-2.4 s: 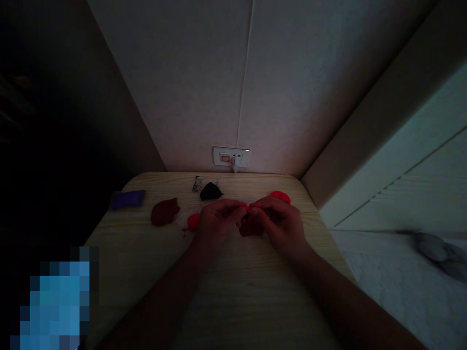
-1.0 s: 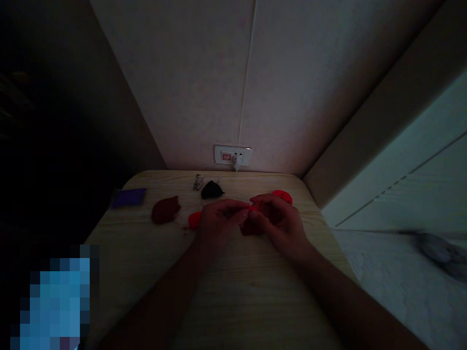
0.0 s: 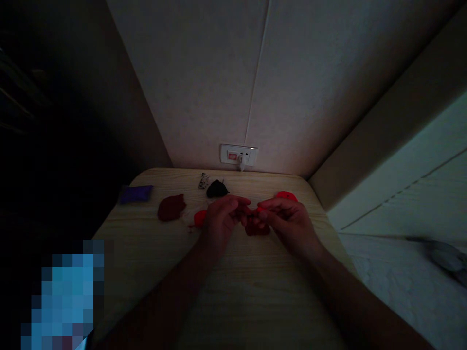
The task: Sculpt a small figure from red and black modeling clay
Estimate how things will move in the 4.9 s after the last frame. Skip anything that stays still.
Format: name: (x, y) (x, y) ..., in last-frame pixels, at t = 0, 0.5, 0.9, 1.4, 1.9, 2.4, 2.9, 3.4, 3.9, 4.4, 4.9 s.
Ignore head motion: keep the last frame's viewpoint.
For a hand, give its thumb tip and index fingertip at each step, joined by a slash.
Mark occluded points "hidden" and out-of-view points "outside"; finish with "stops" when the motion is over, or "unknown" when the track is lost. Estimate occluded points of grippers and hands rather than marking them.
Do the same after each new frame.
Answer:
left hand: (240, 202)/(249, 203) (240, 202)/(249, 203) (240, 202)/(249, 204) (254, 208)/(254, 209) (254, 207)/(253, 208) (254, 206)/(251, 204) (256, 210)/(252, 206) (256, 209)/(252, 204) (256, 210)/(251, 204) (256, 210)/(251, 203) (258, 212)/(254, 212)

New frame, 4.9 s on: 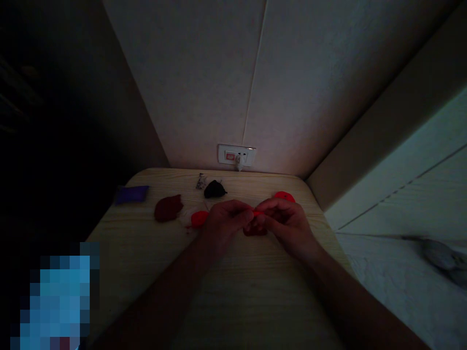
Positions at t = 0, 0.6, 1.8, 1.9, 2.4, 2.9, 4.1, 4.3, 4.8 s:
small red clay piece: (257, 213) (255, 217) (255, 218) (255, 218) (255, 221) (255, 219) (254, 223) stops
left hand: (256, 213)/(251, 213) (255, 219)/(250, 215) (254, 218)/(251, 215) (252, 217)/(250, 215) (254, 223)/(249, 218) (255, 219)/(249, 214) (254, 217)/(247, 220) (253, 218)/(248, 220) (255, 221)/(250, 218)
right hand: (257, 218)/(257, 213) (256, 225)/(255, 216) (254, 229)/(257, 218) (254, 229)/(257, 219) (254, 230)/(256, 222) (252, 229)/(256, 219) (251, 237)/(256, 222) stops

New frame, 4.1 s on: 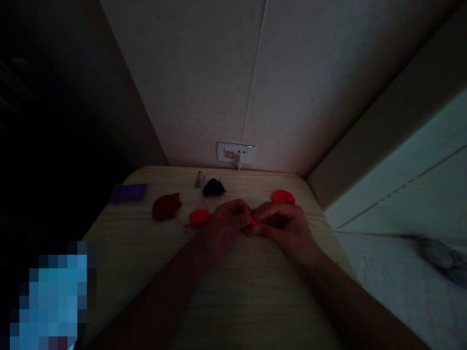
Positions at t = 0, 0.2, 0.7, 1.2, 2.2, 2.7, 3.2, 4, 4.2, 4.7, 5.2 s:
small red clay piece: (253, 222) (253, 220) (254, 222) (254, 222) (254, 222) (253, 215) (253, 212) (251, 210) (250, 210) (251, 208) (260, 206)
left hand: (253, 216)/(246, 219) (253, 216)/(247, 219) (254, 219)/(249, 217) (252, 217)/(248, 218) (252, 215)/(250, 218) (254, 208)/(248, 213) (253, 209)/(248, 211) (251, 207)/(246, 210) (250, 206)/(245, 208) (250, 202)/(249, 209) (241, 198)/(245, 207)
right hand: (251, 236)/(255, 221) (252, 234)/(255, 221) (251, 235)/(255, 222) (251, 235)/(256, 221) (252, 235)/(255, 222) (248, 228)/(253, 217) (250, 221)/(250, 213) (253, 217)/(252, 214) (255, 214)/(254, 211) (253, 214)/(253, 209) (263, 205)/(264, 207)

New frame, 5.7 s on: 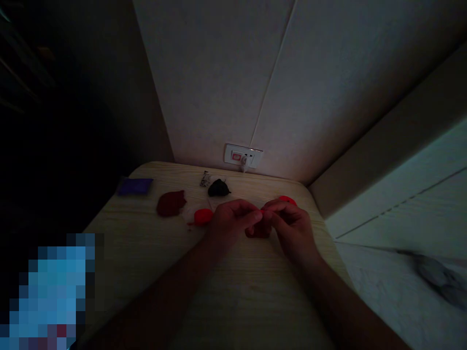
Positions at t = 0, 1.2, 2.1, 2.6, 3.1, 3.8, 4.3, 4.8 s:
small red clay piece: (263, 211) hidden (257, 220) stops
left hand: (264, 213)/(259, 215) (244, 200)/(247, 211) (252, 228)/(254, 210) (251, 228)/(253, 211) (252, 228)/(254, 211) (252, 228)/(254, 211) (251, 227)/(253, 211) (249, 220)/(253, 210)
right hand: (265, 213)/(266, 215) (272, 205)/(273, 207) (263, 222)/(262, 221) stops

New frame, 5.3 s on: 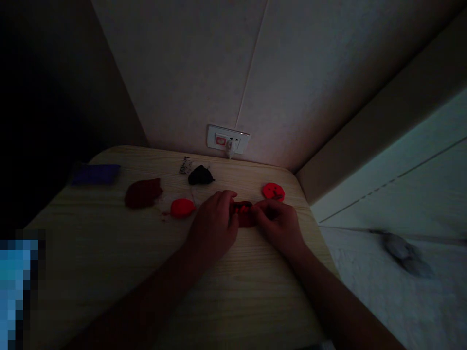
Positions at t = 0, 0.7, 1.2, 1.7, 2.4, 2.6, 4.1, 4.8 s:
oval lump of bright red clay: (182, 208) (182, 208) (182, 208) (185, 208) (211, 183) (213, 183) (212, 199) (218, 209)
left hand: (233, 214)/(238, 198) (226, 213)/(236, 196) (235, 210)/(246, 199) (188, 212)/(192, 202) (217, 186)/(217, 172) (220, 182)/(224, 177) (235, 205)/(225, 199) (247, 220)/(234, 212)
right hand: (253, 208)/(252, 212) (266, 195)/(263, 210) (265, 196)/(261, 213) (265, 196)/(260, 212) (273, 188)/(264, 191) (257, 185)/(251, 183) (254, 205)/(258, 207) (247, 219)/(246, 213)

